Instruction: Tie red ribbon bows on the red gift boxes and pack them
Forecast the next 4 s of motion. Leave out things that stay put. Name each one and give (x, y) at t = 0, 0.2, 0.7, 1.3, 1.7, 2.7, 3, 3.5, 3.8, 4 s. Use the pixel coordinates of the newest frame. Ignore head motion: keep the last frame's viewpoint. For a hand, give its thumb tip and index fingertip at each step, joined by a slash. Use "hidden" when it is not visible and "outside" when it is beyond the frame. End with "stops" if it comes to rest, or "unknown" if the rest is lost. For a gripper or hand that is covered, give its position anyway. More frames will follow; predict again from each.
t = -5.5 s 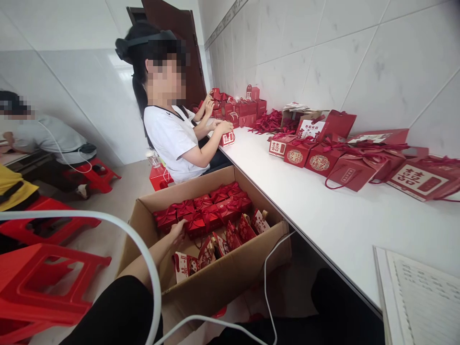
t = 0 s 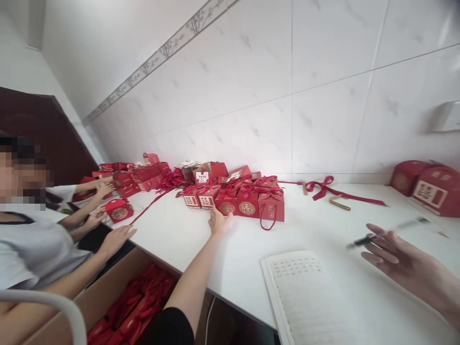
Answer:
clear pen with black grip: (385, 234) (383, 236) (390, 239) (376, 233) (382, 238) (393, 241) (396, 242) (385, 231) (381, 242) (380, 240)
right hand: (388, 231)/(377, 230) (380, 227)/(366, 230) (385, 227)/(368, 233) (373, 233)/(359, 226) (377, 230)/(364, 228) unknown

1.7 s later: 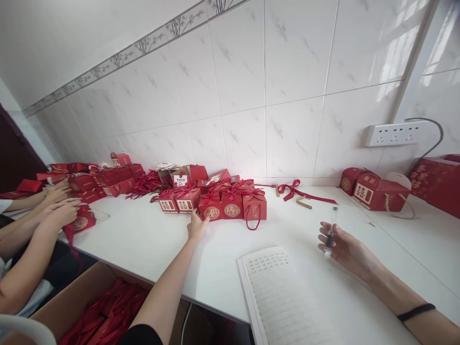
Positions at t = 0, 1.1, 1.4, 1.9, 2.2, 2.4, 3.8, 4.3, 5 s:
clear pen with black grip: (331, 231) (338, 232) (340, 233) (333, 224) (330, 234) (330, 233) (335, 225) (340, 222) (338, 229)

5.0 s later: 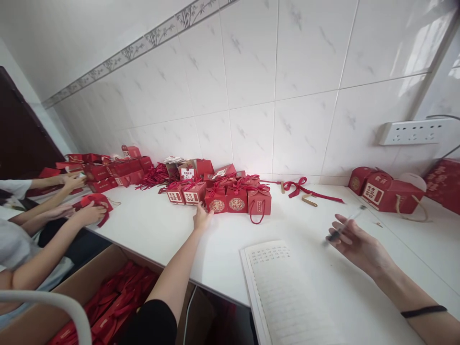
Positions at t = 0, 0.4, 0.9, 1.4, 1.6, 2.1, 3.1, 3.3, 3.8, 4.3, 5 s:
clear pen with black grip: (344, 226) (343, 222) (338, 212) (367, 220) (337, 222) (340, 216) (352, 219) (348, 213) (354, 226) (323, 226) (334, 229)
right hand: (347, 220)/(337, 217) (345, 220)/(335, 217) (347, 216)/(344, 212) (335, 224)/(338, 206) (329, 229)/(322, 212) (332, 231)/(317, 220) (359, 209)/(349, 215) (356, 213)/(356, 215) (334, 216)/(335, 214) (321, 225)/(318, 224) (331, 221)/(328, 231)

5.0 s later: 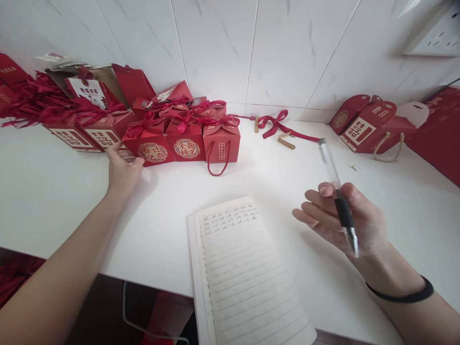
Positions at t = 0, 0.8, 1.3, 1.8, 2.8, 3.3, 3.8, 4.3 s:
red gift box with gold round emblem, ribbon bow and cord handle: (151, 145) (151, 145) (145, 139) (217, 129) (271, 168) (272, 164) (271, 164) (275, 165)
clear pen with black grip: (339, 196) (339, 188) (317, 178) (313, 182) (337, 168) (336, 167) (330, 169) (345, 168)
left hand: (142, 160)/(122, 143) (135, 160)/(116, 142) (162, 143)/(113, 132) (219, 158)/(167, 92) (253, 189)/(255, 134) (258, 159)/(249, 168) (258, 156)/(255, 177) (261, 167)/(259, 170)
right hand: (340, 184)/(323, 197) (313, 189)/(304, 178) (314, 177)/(304, 174) (308, 177)/(299, 172) (313, 157)/(321, 165) (312, 161)/(319, 166) (307, 163)/(314, 167) (322, 157)/(327, 163)

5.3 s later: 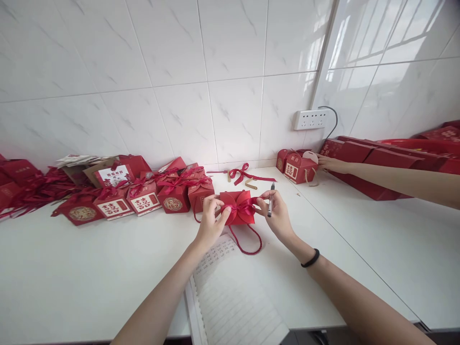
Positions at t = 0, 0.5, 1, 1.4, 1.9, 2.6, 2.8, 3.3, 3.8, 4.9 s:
clear pen with black grip: (271, 200) (268, 205) (274, 209) (272, 212) (268, 211) stops
left hand: (228, 209)/(224, 210) (226, 207)/(223, 211) (232, 214)/(229, 220) (227, 213)/(225, 218) (234, 219)/(226, 213) (222, 210)/(223, 213) (223, 209)/(221, 213) (224, 210)/(225, 209) (223, 207)/(222, 212) (222, 216)/(222, 214)
right hand: (259, 196)/(263, 199) (252, 200)/(262, 207) (256, 195)/(263, 211) (259, 209)/(265, 211) (257, 211)/(265, 214) (254, 209)/(262, 213) (255, 207)/(261, 213) (255, 207)/(262, 212) (253, 208)/(261, 213) (257, 208)/(264, 212)

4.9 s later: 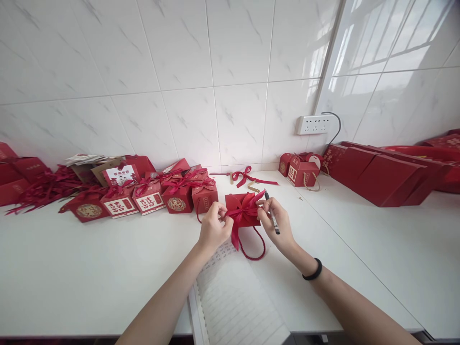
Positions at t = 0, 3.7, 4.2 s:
clear pen with black grip: (272, 212) hidden (264, 221)

